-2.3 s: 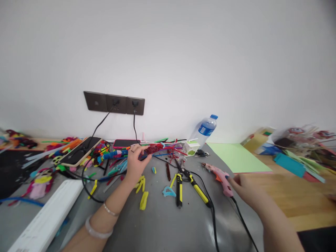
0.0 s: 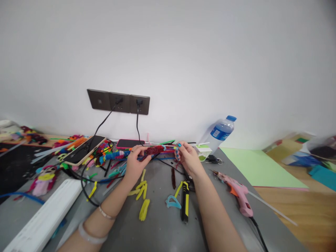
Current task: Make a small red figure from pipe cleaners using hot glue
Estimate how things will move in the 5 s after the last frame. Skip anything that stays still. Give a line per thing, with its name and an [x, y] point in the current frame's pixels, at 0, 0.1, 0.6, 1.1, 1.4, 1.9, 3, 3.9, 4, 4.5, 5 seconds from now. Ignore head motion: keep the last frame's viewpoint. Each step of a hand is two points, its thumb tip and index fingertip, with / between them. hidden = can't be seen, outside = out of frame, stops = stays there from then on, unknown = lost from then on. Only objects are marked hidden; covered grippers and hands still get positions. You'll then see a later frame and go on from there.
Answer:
red pipe cleaner figure: [155, 150] [156, 151] [156, 151] [156, 151] [156, 151] [156, 151] [158, 153] [161, 158] stops
small yellow and blue pipe cleaner piece: [177, 149] [177, 146] [178, 144] [179, 146] [178, 146] [178, 148] [180, 147] [165, 153] [163, 154] [162, 155] [162, 156]
left hand: [148, 154]/[149, 150] [149, 154]/[149, 150] [149, 155]/[149, 151] [149, 155]/[148, 152] [149, 155]/[149, 152] [150, 155]/[149, 152] [151, 157]/[151, 152] [155, 161]/[157, 155] [156, 161]/[157, 155] [155, 161]/[158, 154] [155, 162]/[155, 157]
right hand: [178, 144]/[178, 147] [177, 144]/[178, 146] [178, 143]/[178, 144] [180, 143]/[181, 147] [177, 144]/[177, 142] [178, 146]/[177, 143] [179, 146]/[181, 143] [168, 153]/[166, 153] [167, 154]/[165, 154] [164, 155]/[164, 156] [165, 156]/[164, 156]

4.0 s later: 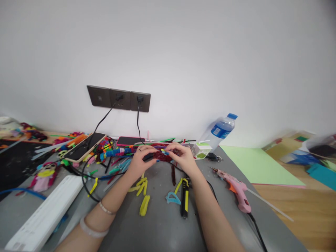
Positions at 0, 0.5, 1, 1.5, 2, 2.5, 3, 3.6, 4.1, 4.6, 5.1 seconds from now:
red pipe cleaner figure: [161, 155] [161, 156] [162, 158] [161, 156] [161, 157] [161, 157] [156, 149] [160, 149] [158, 147] [158, 148] [165, 152]
small yellow and blue pipe cleaner piece: [164, 151] [162, 152] [162, 154] [163, 154] [162, 154] [162, 153] [158, 147] [160, 152] [154, 150] [155, 153] [163, 157]
left hand: [156, 158]/[157, 152] [156, 158]/[158, 152] [155, 159]/[156, 154] [155, 158]/[156, 153] [155, 159]/[157, 155] [155, 159]/[156, 155] [150, 152]/[152, 150] [150, 153]/[153, 151] [141, 148]/[144, 142] [153, 155]/[152, 143] [149, 149]/[155, 147]
right hand: [167, 151]/[166, 151] [165, 152]/[165, 153] [165, 153]/[165, 153] [167, 152]/[167, 152] [165, 154]/[165, 154] [164, 153]/[165, 155] [178, 141]/[171, 140] [166, 150]/[166, 144] [165, 150]/[166, 147] [167, 151]/[163, 143] [169, 147]/[169, 140]

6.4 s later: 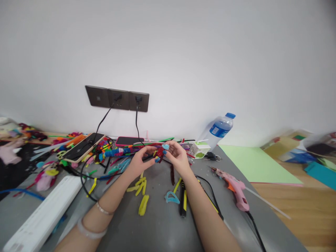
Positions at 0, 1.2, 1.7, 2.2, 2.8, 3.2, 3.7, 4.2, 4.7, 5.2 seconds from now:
red pipe cleaner figure: [160, 153] [159, 153] [159, 154] [157, 158] stops
left hand: [156, 159]/[156, 150] [155, 160]/[156, 150] [155, 161]/[155, 151] [154, 164]/[155, 155] [153, 165]/[156, 157] [154, 164]/[155, 157] [153, 164]/[155, 158] [153, 165]/[154, 157] stops
right hand: [164, 150]/[165, 146] [162, 151]/[162, 144] [161, 150]/[162, 152] [159, 154]/[160, 156] stops

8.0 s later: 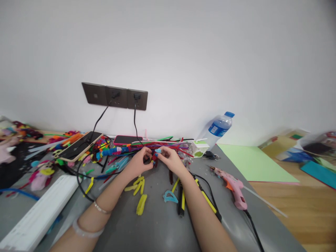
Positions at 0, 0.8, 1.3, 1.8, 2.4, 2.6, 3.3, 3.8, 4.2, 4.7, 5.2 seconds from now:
right hand: [157, 154]/[157, 154] [157, 154]/[157, 155] [157, 154]/[158, 155] [157, 154]/[157, 155] [157, 155]/[158, 155] [157, 154]/[158, 155] [157, 155]/[158, 156] [170, 141]/[170, 146] [157, 152]/[159, 148] stops

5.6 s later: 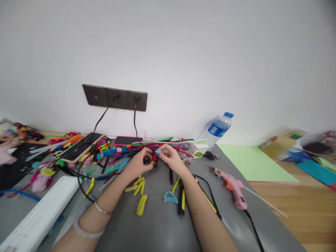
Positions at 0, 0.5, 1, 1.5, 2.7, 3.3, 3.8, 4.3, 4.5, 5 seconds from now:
red pipe cleaner figure: [155, 159] [155, 158] [157, 158] [160, 164] [152, 172] stops
short straight yellow pipe cleaner: [175, 185] [175, 185] [175, 185] [175, 185] [175, 185] [174, 187] [163, 165] [159, 151] [157, 153] [157, 155]
light blue pipe cleaner loop: [170, 197] [170, 197] [170, 197] [170, 197] [170, 197] [170, 197] [155, 166] hidden hidden hidden
short dark red pipe cleaner: [171, 176] [171, 176] [171, 176] [171, 176] [171, 176] [171, 176] [164, 172] stops
left hand: [152, 164]/[153, 155] [152, 164]/[154, 155] [149, 154]/[151, 153] [146, 150]/[148, 151] [144, 148]/[148, 152] [144, 149]/[148, 151] [148, 151]/[151, 154] [151, 156]/[153, 152] [150, 155]/[152, 154] [152, 157]/[152, 157]
right hand: [157, 153]/[159, 152] [157, 153]/[159, 152] [160, 152]/[159, 150] [159, 153]/[158, 153] [184, 184]/[179, 182] [182, 184]/[175, 184] [171, 165]/[170, 166] [168, 149]/[166, 148] [165, 151]/[164, 148] [163, 151]/[163, 147]

